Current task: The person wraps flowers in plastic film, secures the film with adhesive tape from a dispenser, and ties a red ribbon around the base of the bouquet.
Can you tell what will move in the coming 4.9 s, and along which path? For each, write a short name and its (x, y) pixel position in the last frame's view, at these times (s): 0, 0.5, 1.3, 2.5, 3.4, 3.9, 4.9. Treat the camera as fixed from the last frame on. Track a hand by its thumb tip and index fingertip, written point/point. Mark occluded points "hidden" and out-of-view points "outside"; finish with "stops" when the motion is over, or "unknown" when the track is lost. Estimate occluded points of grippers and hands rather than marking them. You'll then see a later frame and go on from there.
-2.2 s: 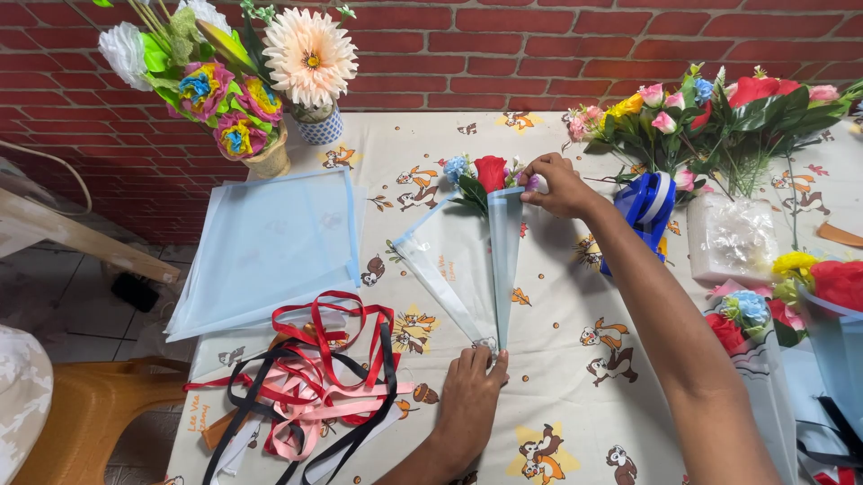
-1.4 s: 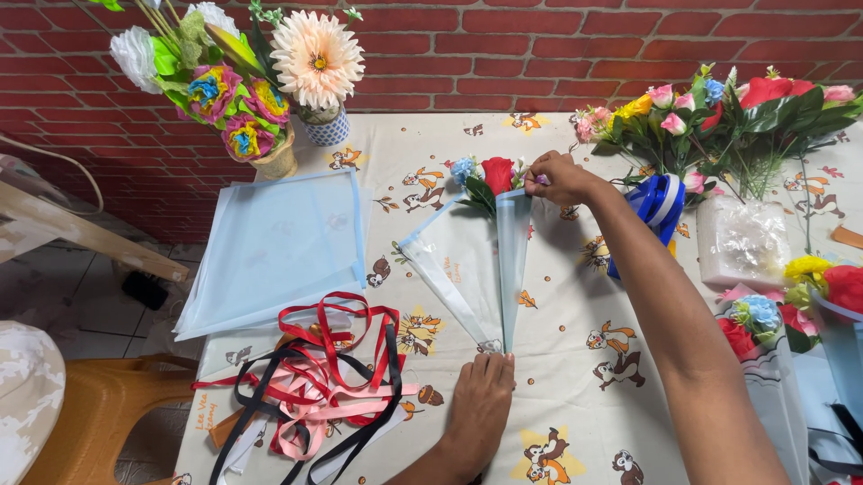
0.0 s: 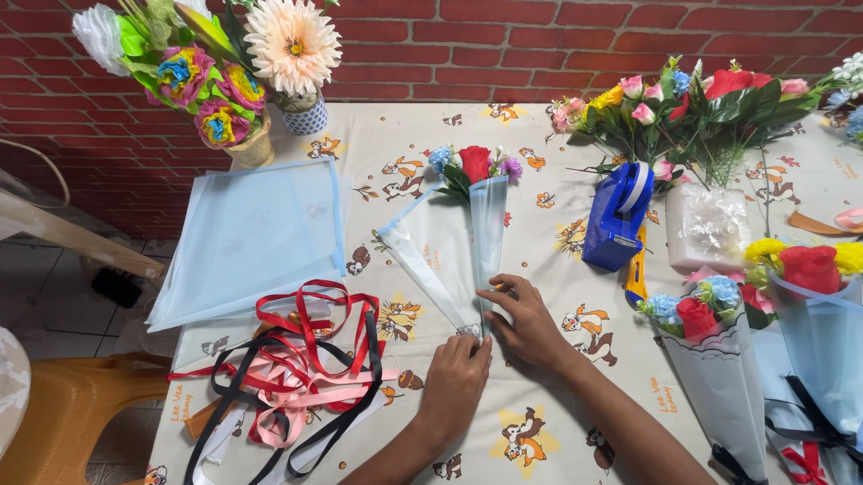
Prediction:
left hand: (488, 356)/(490, 338) (488, 357)/(465, 333) (488, 355)/(487, 326) (475, 345)/(466, 316) (479, 367)/(501, 327) (495, 352)/(483, 340) (492, 343)/(477, 343)
right hand: (487, 315)/(479, 293) (484, 316)/(478, 292) (487, 314)/(486, 287) (487, 314)/(486, 285) (496, 306)/(489, 283) (495, 299)/(495, 275) (493, 299)/(512, 257)

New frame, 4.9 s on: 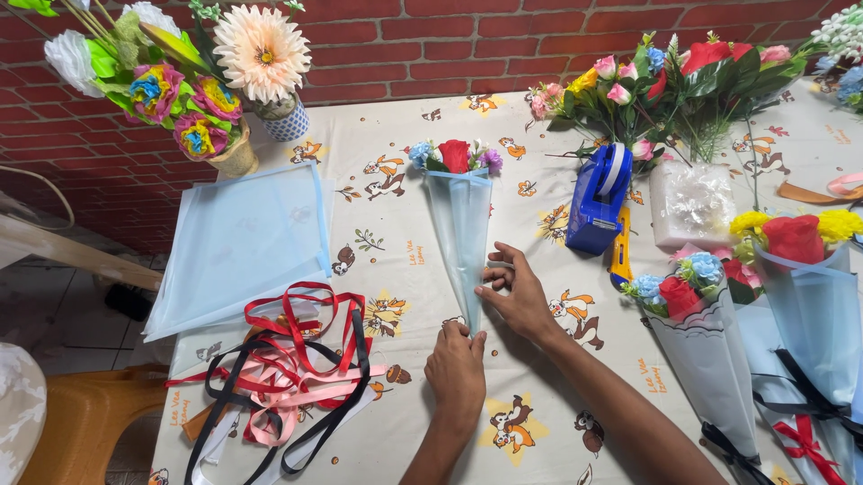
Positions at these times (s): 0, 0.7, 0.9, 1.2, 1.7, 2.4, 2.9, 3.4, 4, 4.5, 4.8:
flower bouquet in light blue film: (460, 224) (461, 227) (460, 230) (459, 230) (460, 229) (462, 230) (464, 228) (460, 228) (461, 230) (468, 242) (474, 242)
left hand: (480, 334)/(465, 336) (488, 336)/(477, 339) (487, 339)/(479, 339) (487, 337)/(478, 341) (487, 338)/(481, 344) (490, 341)/(480, 346) (497, 345)/(493, 358) (489, 341)/(488, 358) (484, 348)/(476, 375) (467, 218)/(463, 189) (485, 217)/(462, 181)
right hand: (477, 290)/(495, 247) (480, 291)/(495, 247) (480, 294)/(495, 249) (486, 284)/(496, 247) (493, 286)/(496, 265) (478, 295)/(480, 298) (475, 301)/(477, 303) (473, 319)/(477, 301) (481, 321)/(482, 297) (502, 342)/(496, 319) (503, 341)/(497, 319)

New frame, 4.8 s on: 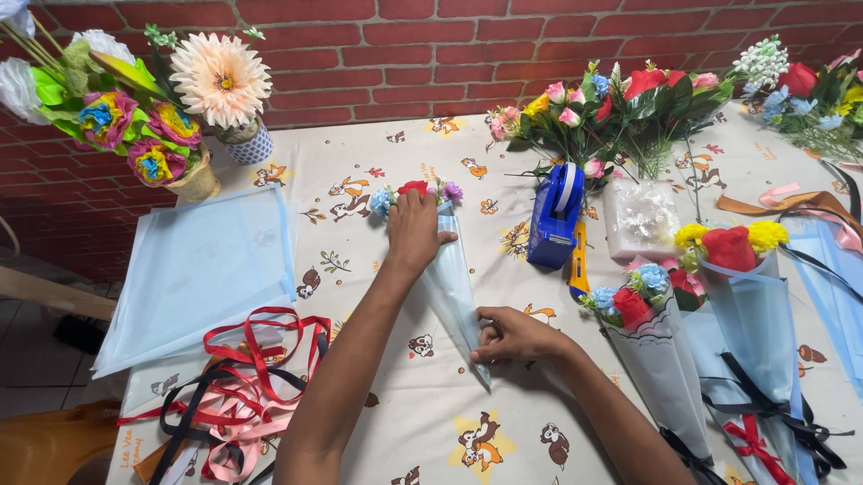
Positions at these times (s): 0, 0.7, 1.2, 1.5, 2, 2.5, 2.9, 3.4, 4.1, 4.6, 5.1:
flower bouquet in light blue film: (444, 263) (411, 239) (407, 232) (403, 225) (405, 226) (405, 218) (401, 235) (395, 234) (381, 232) stops
left hand: (453, 238)/(430, 204) (410, 221)/(395, 208) (396, 220)/(388, 220) (402, 214)/(389, 224) (402, 217)/(392, 227) (402, 217)/(391, 221) (399, 222)/(390, 228) (392, 219)/(389, 225) (375, 219)/(377, 224) stops
right hand: (474, 361)/(469, 338) (491, 323)/(486, 303) (506, 285)/(509, 280) (509, 280)/(512, 276) (514, 278)/(517, 278) (513, 280)/(515, 278) (513, 279)/(516, 278) (510, 282)/(514, 279) (512, 285)/(510, 281) (511, 285)/(511, 282) (504, 291)/(508, 287)

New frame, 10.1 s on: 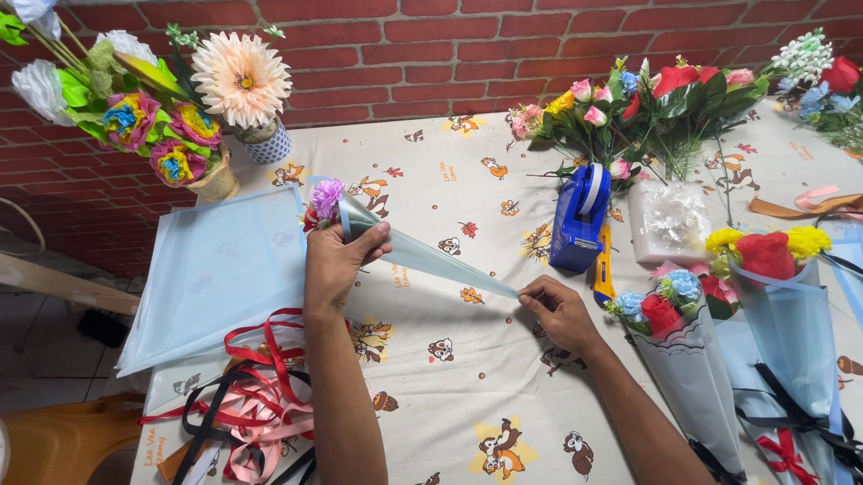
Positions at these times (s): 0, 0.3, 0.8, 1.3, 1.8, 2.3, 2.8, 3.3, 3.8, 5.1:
flower bouquet in light blue film: (390, 238) (392, 240) (392, 240) (393, 239) (390, 236) (381, 234) (355, 223) (367, 222) (366, 225) (409, 232)
left hand: (389, 224)/(384, 231) (394, 226)/(389, 233) (394, 232)/(389, 238) (392, 226)/(388, 233) (387, 225)/(382, 229) (378, 222)/(373, 227) (360, 212)/(358, 222) (375, 209)/(373, 218) (373, 214)/(373, 220) (428, 227)/(423, 232)
right hand: (523, 295)/(517, 294) (524, 295)/(519, 293) (523, 294)/(519, 294) (524, 294)/(520, 292) (525, 295)/(525, 296) (528, 291)/(525, 290) (607, 254)/(604, 245) (582, 232)/(581, 235) (583, 231)/(584, 236) (507, 286)/(494, 257)

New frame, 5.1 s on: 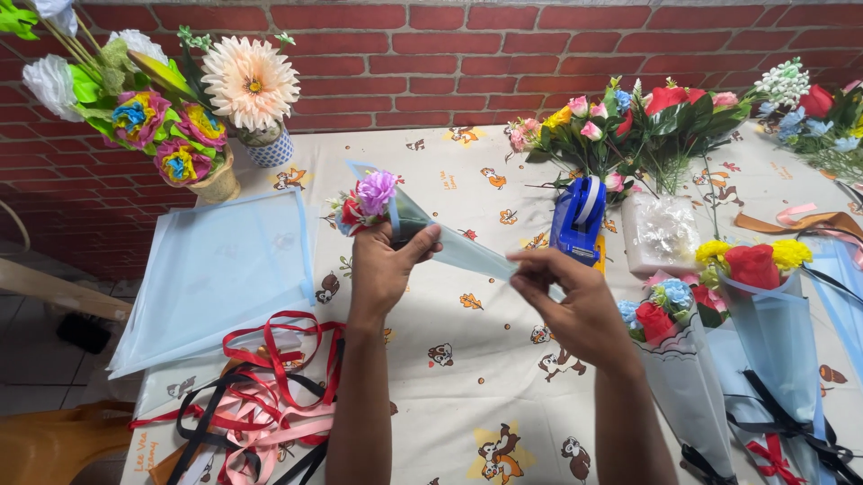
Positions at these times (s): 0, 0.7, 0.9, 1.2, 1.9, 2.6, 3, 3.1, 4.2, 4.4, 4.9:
flower bouquet in light blue film: (423, 232) (437, 230) (439, 229) (438, 233) (441, 233) (447, 235) (450, 234) (452, 234) (460, 245) stops
left hand: (443, 227)/(437, 232) (482, 245)/(474, 250) (481, 249)/(474, 252) (480, 249)/(470, 252) (490, 257)/(474, 259) (494, 257)/(476, 263) (493, 255)/(477, 265) (496, 255)/(479, 266) (483, 264)/(474, 260) (489, 264)/(479, 263) (494, 258)/(479, 265)
right hand: (518, 285)/(506, 256) (490, 247)/(484, 240) (485, 243)/(483, 236) (478, 243)/(475, 235) (477, 242)/(487, 223) (484, 248)/(495, 232) (487, 246)/(497, 233) (487, 245)/(498, 233) (499, 244)/(498, 235) (497, 249)/(491, 238) (491, 249)/(483, 246)

